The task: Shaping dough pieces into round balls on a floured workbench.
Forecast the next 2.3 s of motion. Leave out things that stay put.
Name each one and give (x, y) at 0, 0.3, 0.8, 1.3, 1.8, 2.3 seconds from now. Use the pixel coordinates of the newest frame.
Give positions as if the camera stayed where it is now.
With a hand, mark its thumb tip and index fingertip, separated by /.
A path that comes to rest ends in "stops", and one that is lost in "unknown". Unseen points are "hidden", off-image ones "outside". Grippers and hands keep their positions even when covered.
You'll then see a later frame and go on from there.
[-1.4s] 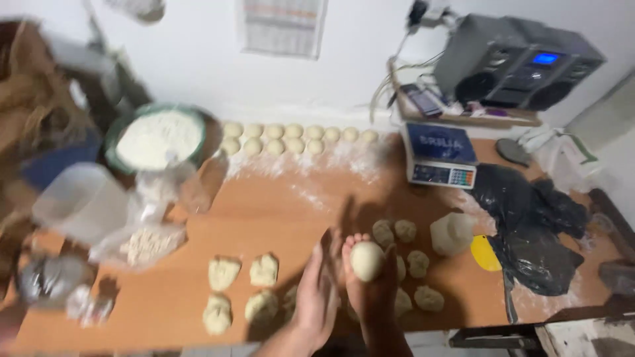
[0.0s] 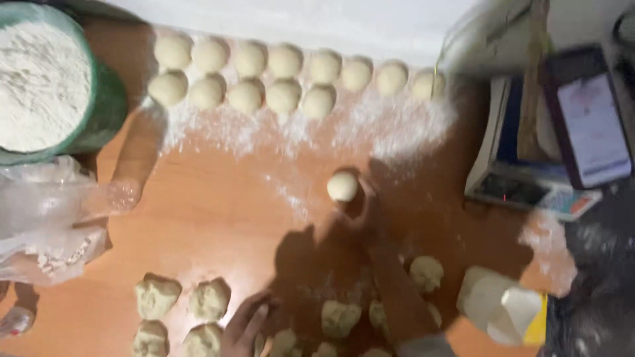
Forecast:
smooth round dough ball: (342, 186) (339, 176) (362, 118) (358, 114) stops
rough dough piece: (340, 317) (340, 317) (340, 317) (340, 317) (340, 325) outside
left hand: (262, 319)/(269, 303) (271, 318)/(273, 306) (259, 315)/(262, 304) (259, 326)/(259, 314) (263, 310)/(264, 295) (297, 345)/(304, 331)
right hand: (330, 194)/(337, 181) (332, 177)/(340, 167) (350, 127)/(378, 97) (340, 140)/(375, 104) (337, 309)/(343, 285) (341, 356)/(350, 343)

